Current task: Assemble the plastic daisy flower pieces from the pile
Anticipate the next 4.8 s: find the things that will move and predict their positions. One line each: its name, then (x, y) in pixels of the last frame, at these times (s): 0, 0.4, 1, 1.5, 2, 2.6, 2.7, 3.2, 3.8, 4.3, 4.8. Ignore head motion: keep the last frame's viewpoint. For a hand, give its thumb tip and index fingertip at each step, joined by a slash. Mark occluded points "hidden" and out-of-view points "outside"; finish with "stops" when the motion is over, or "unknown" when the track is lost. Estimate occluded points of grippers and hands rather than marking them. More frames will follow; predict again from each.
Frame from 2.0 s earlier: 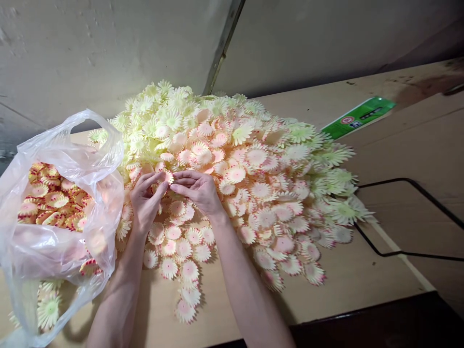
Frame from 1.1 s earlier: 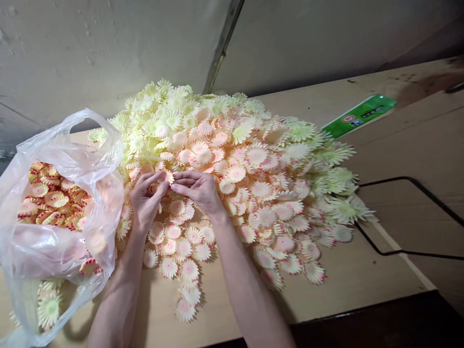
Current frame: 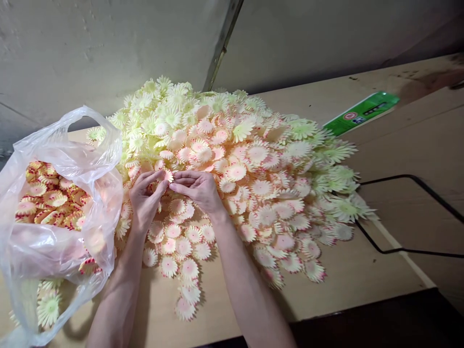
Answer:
small stack of pink-tipped cream daisy pieces: (168, 176) (169, 176) (169, 176) (170, 176) (171, 176) (171, 177) (171, 177) (170, 178) (166, 180) (162, 181) (173, 185)
left hand: (167, 180)/(163, 172) (169, 182)/(164, 172) (168, 181)/(164, 173) (170, 181)/(166, 173) (156, 177)/(153, 166) (166, 180)/(160, 169) (168, 182)/(162, 171) (173, 183)/(167, 170) (169, 184)/(162, 174) (169, 183)/(162, 176) (172, 189)/(164, 179)
right hand: (170, 189)/(172, 177) (170, 189)/(172, 178) (170, 190)/(172, 179) (171, 187)/(174, 180) (171, 185)/(173, 179) (166, 193)/(169, 183) (170, 186)/(176, 177) (176, 180)/(175, 176) (178, 178)/(175, 176) (177, 179)/(174, 178) (164, 204)/(161, 174)

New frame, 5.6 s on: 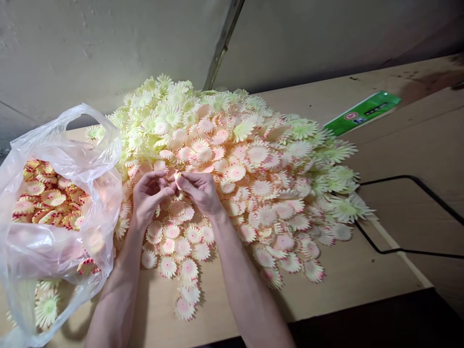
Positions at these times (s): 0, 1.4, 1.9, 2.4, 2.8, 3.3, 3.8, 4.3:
small stack of pink-tipped cream daisy pieces: (178, 180) (164, 176) (172, 181) (171, 181) (170, 178) (170, 187) stops
left hand: (176, 190)/(165, 176) (165, 179)/(165, 167) (170, 185)/(171, 174) (170, 184)/(171, 173) (171, 182)/(170, 172) (148, 172)/(156, 182) (146, 180)/(156, 188) (165, 188)/(168, 185)
right hand: (176, 180)/(170, 188) (176, 181)/(176, 182) (171, 191)/(174, 185) (173, 189)/(176, 182) (172, 187)/(175, 181) (182, 192)/(191, 186) (130, 215)/(140, 213) (169, 181)/(180, 179)

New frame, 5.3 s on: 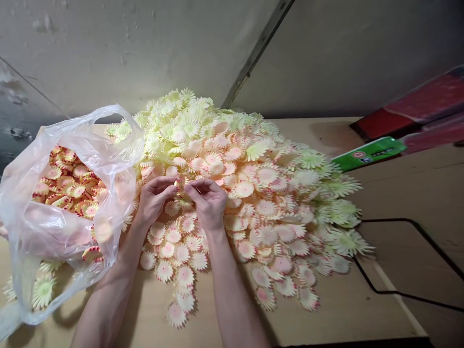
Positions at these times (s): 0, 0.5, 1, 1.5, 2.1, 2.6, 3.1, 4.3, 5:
left hand: (179, 188)/(176, 181) (185, 193)/(178, 181) (186, 198)/(180, 183) (184, 190)/(177, 188) (174, 182)/(173, 186) (175, 182)/(174, 186) (171, 178)/(167, 184) (177, 184)/(175, 189) (172, 178)/(170, 185)
right hand: (183, 187)/(191, 186) (186, 189)/(188, 187) (185, 189)/(189, 185) (184, 188)/(191, 187) (187, 190)/(192, 185) (179, 190)/(184, 187) (185, 189)/(193, 187) (180, 188)/(188, 187) (188, 195)/(200, 192)

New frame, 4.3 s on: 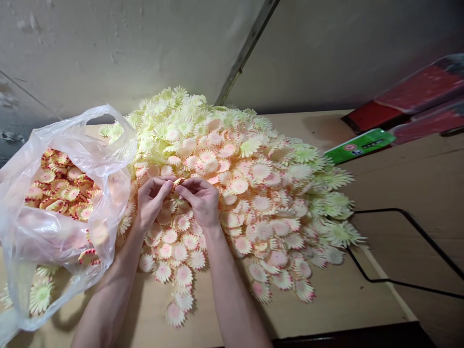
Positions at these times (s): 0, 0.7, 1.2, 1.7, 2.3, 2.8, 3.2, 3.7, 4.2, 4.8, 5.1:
small stack of pink-tipped cream daisy pieces: (178, 182) (176, 190) (175, 184) (173, 181) (175, 183) (176, 183) (170, 192) (172, 187) (174, 183) (178, 181) (177, 186)
left hand: (171, 183)/(170, 189) (166, 178)/(165, 185) (169, 179)/(165, 185) (166, 179)/(164, 183) (166, 179)/(166, 183) (169, 183)/(170, 186) (165, 178)/(163, 184) (151, 172)/(151, 180) (170, 180)/(170, 185) (172, 181)/(171, 185) (158, 176)/(159, 181)
right hand: (175, 188)/(183, 186) (183, 194)/(195, 190) (168, 198)/(182, 188) (177, 186)/(178, 187) (181, 186)/(182, 188) (176, 185)/(183, 187) (170, 191)/(175, 198) (182, 194)/(189, 207) (168, 193)/(175, 190) (178, 185)/(179, 187) (184, 184)/(182, 187)

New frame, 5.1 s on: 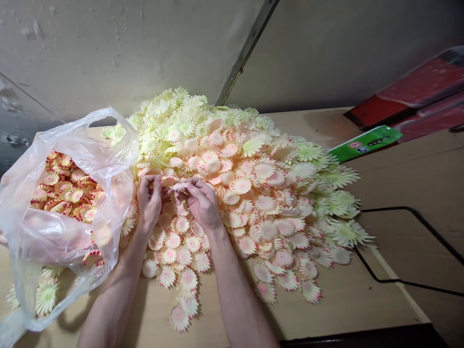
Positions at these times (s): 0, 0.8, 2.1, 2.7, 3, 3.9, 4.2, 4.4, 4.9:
left hand: (161, 177)/(161, 182) (172, 180)/(170, 183) (161, 177)/(161, 183) (165, 177)/(164, 181) (175, 182)/(174, 187) (171, 180)/(171, 183) (164, 175)/(165, 181) (159, 173)/(162, 179) (175, 181)/(176, 183)
right hand: (186, 184)/(185, 187) (174, 192)/(176, 191) (184, 199)/(184, 204) (183, 190)/(182, 195) (171, 191)/(177, 190) (173, 191)/(175, 192) (178, 195)/(179, 196) (186, 191)/(187, 194) (178, 188)/(178, 192)

